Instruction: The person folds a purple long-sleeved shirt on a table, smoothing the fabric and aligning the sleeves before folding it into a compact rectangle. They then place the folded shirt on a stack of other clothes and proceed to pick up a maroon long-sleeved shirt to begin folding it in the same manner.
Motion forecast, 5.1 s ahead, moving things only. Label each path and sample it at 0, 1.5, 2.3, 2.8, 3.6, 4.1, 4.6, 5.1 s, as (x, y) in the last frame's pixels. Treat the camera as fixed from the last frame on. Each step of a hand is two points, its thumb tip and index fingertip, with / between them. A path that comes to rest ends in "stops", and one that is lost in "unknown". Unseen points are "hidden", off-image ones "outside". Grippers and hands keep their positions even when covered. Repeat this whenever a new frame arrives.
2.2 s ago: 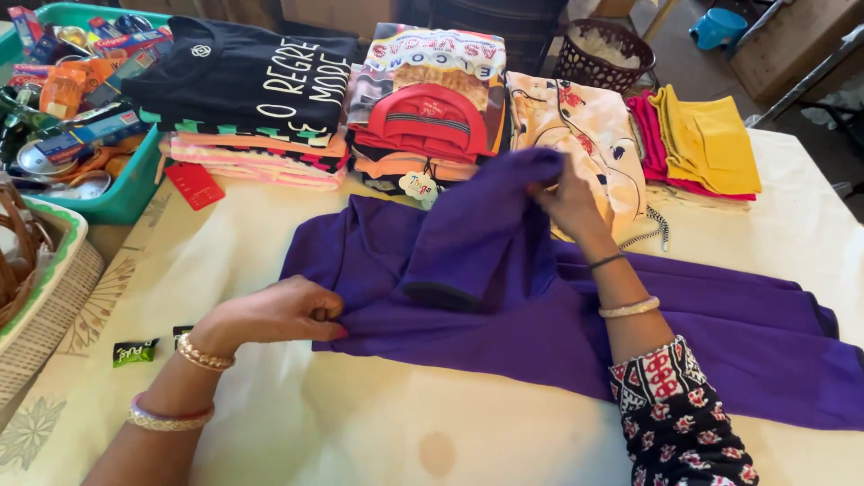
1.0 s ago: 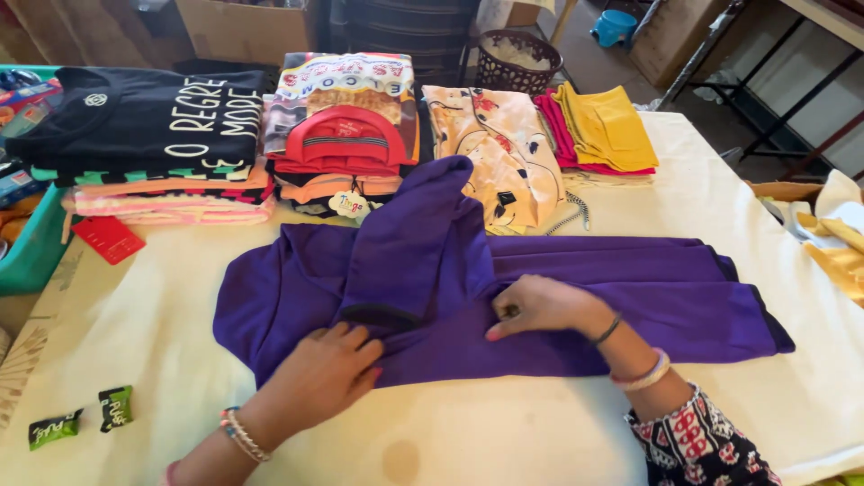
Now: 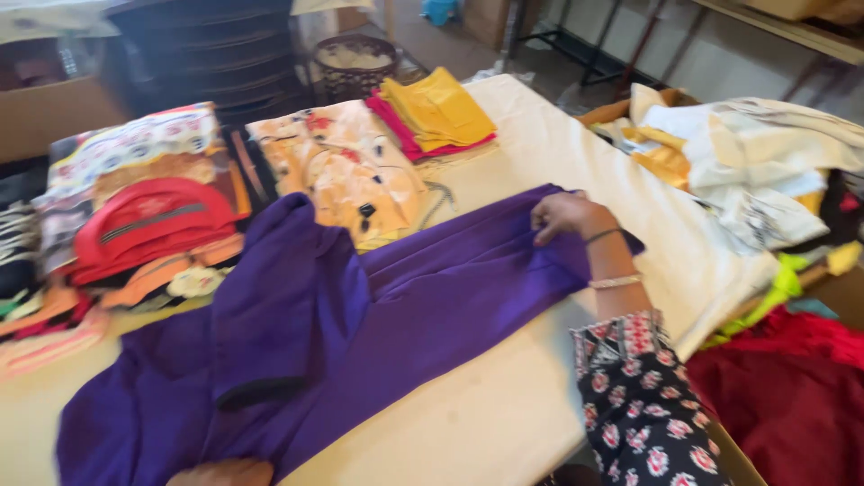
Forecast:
purple long-sleeved shirt: (354, 331) (415, 336) (387, 320) (400, 319) (403, 314) (393, 326) (396, 327) (394, 334)
left hand: outside (469, 288)/(471, 261) (253, 352)/(252, 327) (255, 325)/(240, 318) (303, 358)/(304, 345) (273, 415)/(302, 369) (252, 407)/(244, 370) (274, 389)/(258, 359)
right hand: (543, 246)/(542, 230) (475, 215)/(425, 213) (543, 203)/(544, 222) (551, 219)/(551, 211) (558, 196)/(563, 180) (565, 217)/(565, 193) (427, 275)/(417, 245) (403, 347)/(372, 301)

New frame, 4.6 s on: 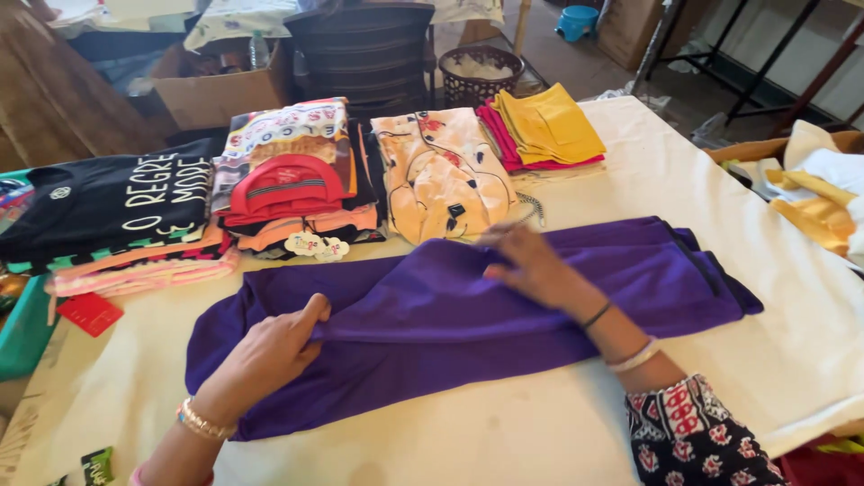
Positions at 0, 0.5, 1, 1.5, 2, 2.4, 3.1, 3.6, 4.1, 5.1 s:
purple long-sleeved shirt: (452, 311) (448, 314) (446, 314) (437, 304) (440, 305) (434, 313) (417, 323) (335, 338) (340, 317) (335, 329)
left hand: (318, 343)/(319, 311) (338, 330)/(331, 302) (412, 346)/(390, 344) (468, 316)/(466, 271) (469, 318)/(467, 271) (466, 321)/(463, 273) (460, 305)/(459, 274) (222, 240)/(276, 223) (243, 316)/(208, 245) (257, 319)/(235, 310)
right hand: (493, 270)/(489, 240) (455, 331)/(436, 282) (470, 293)/(464, 252) (629, 259)/(663, 218) (652, 260)/(664, 222) (655, 246)/(664, 198) (587, 200)/(600, 150) (294, 266)/(280, 220) (351, 242)/(336, 230) (356, 402)/(320, 353)

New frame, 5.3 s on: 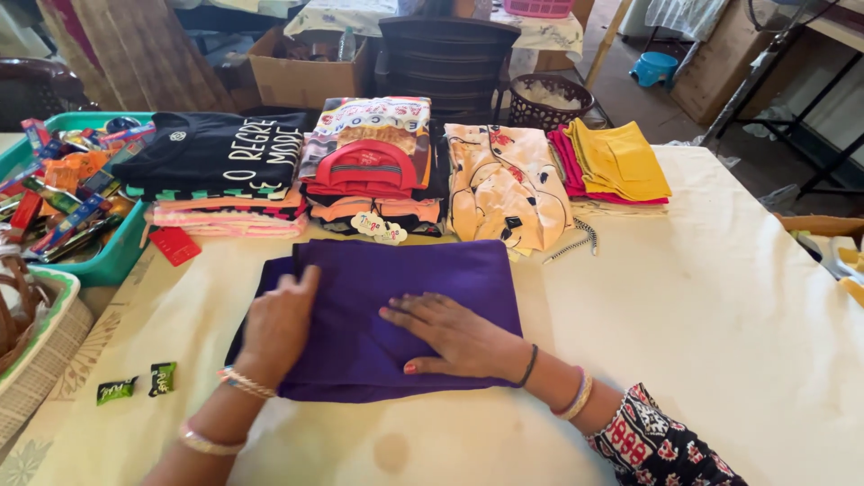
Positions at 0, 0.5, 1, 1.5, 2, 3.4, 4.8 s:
purple long-sleeved shirt: (385, 313) (391, 310) (392, 319) (396, 319) (413, 249) (472, 360) (502, 182)
left hand: (296, 293)/(304, 274) (376, 290)/(374, 265) (346, 283)/(344, 250) (344, 283)/(345, 253) (377, 328)/(376, 255) (425, 345)/(419, 278) (495, 188)/(484, 172)
right hand: (408, 371)/(387, 310) (408, 377)/(389, 316) (488, 269)/(480, 244) (503, 320)/(463, 281) (470, 200)/(483, 165) (525, 332)/(549, 290) (535, 178)/(543, 164)

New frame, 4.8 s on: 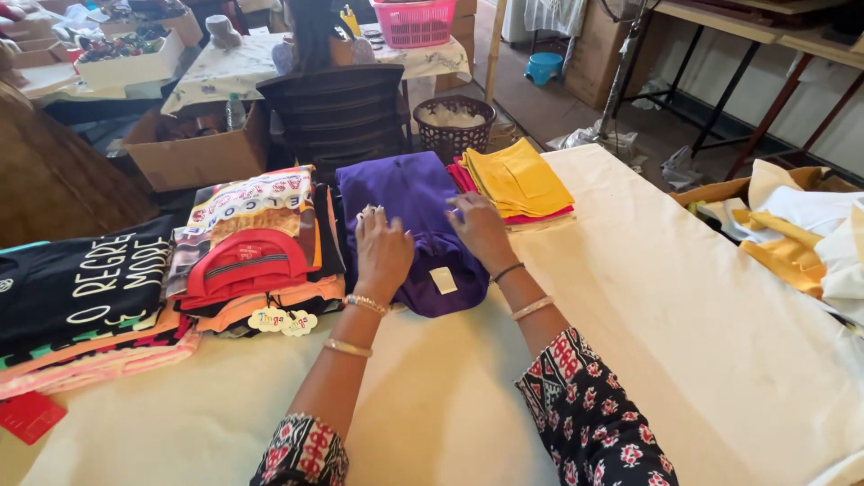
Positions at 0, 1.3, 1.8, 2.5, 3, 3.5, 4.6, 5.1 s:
maroon long-sleeved shirt: outside outside outside outside outside outside outside (590, 393)
left hand: (405, 239)/(390, 224) (433, 364)/(412, 322) (482, 457)/(502, 398) (492, 457)/(523, 400) (495, 464)/(527, 407) (504, 474)/(538, 421) outside/(580, 477) outside
right hand: (443, 218)/(449, 201) (513, 311)/(512, 284) (545, 392)/(547, 342) outside outside outside (825, 483)/(781, 405) (642, 338)/(603, 305)

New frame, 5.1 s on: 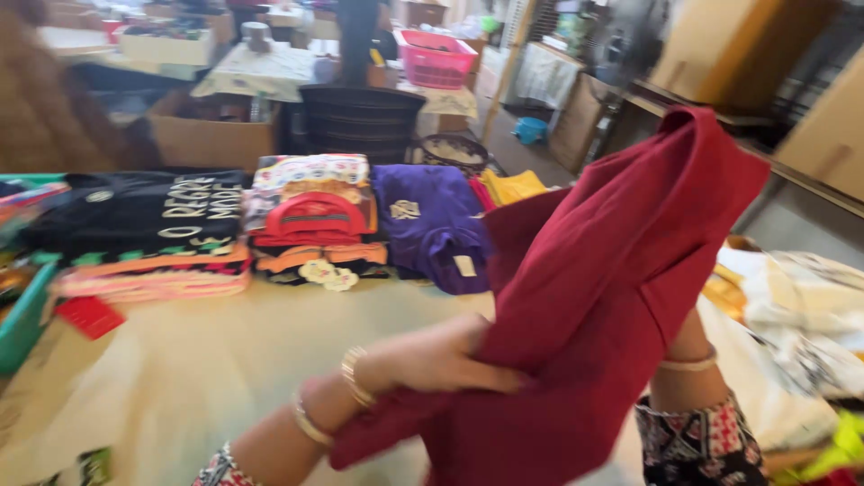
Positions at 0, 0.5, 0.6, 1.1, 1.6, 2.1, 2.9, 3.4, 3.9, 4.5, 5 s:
purple long-sleeved shirt: (432, 223) (432, 223) (432, 223) (432, 223) (429, 242) (433, 236) (438, 227) stops
maroon long-sleeved shirt: (581, 324) (461, 427) stops
left hand: (520, 387)/(543, 357) (430, 354)/(424, 328) (436, 333)/(429, 311) (427, 374)/(427, 350) (428, 365)/(430, 342) (432, 365)/(432, 342) (434, 359)/(432, 342) (434, 350)/(435, 341) stops
right hand: (618, 284)/(593, 269) (572, 291)/(526, 279) (546, 238)/(515, 241) (481, 272)/(496, 270) (479, 263)/(486, 257) (488, 257)/(492, 253) (469, 267)/(481, 249) (472, 276)/(481, 255) stops

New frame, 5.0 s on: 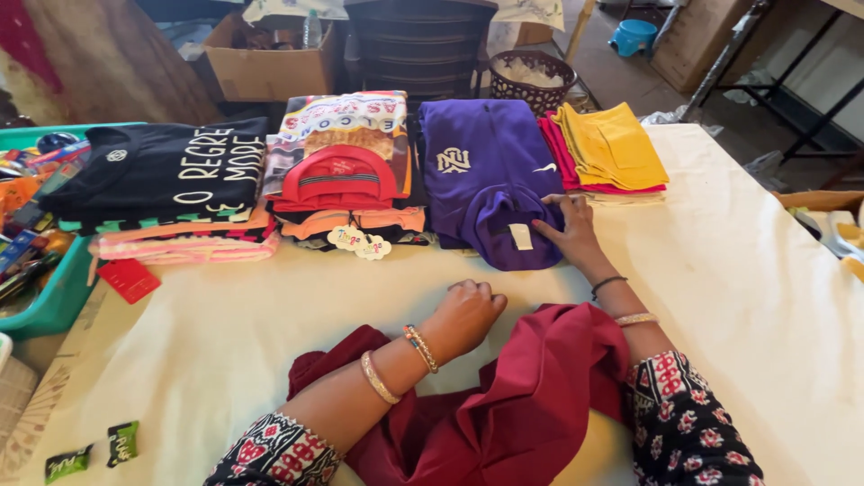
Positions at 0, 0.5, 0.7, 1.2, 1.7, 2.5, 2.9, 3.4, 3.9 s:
maroon long-sleeved shirt: (506, 405) (506, 405) (506, 405) (506, 405) (480, 421) (448, 264) (509, 289) (511, 304) (466, 274)
left hand: (483, 315)/(489, 304) (482, 314)/(488, 304) (481, 315)/(488, 304) (482, 315)/(488, 305) (388, 395)/(396, 352) (213, 261)/(192, 245) (266, 271)/(241, 253) (287, 327)/(294, 296) (207, 254)/(197, 235)
right hand: (532, 226)/(545, 201) (530, 223)/(545, 199) (530, 224)/(544, 200) (527, 228)/(559, 185) (529, 251)/(522, 228) (527, 221)/(523, 215) (592, 200)/(601, 192) (599, 269)/(585, 234) (609, 202)/(618, 190)

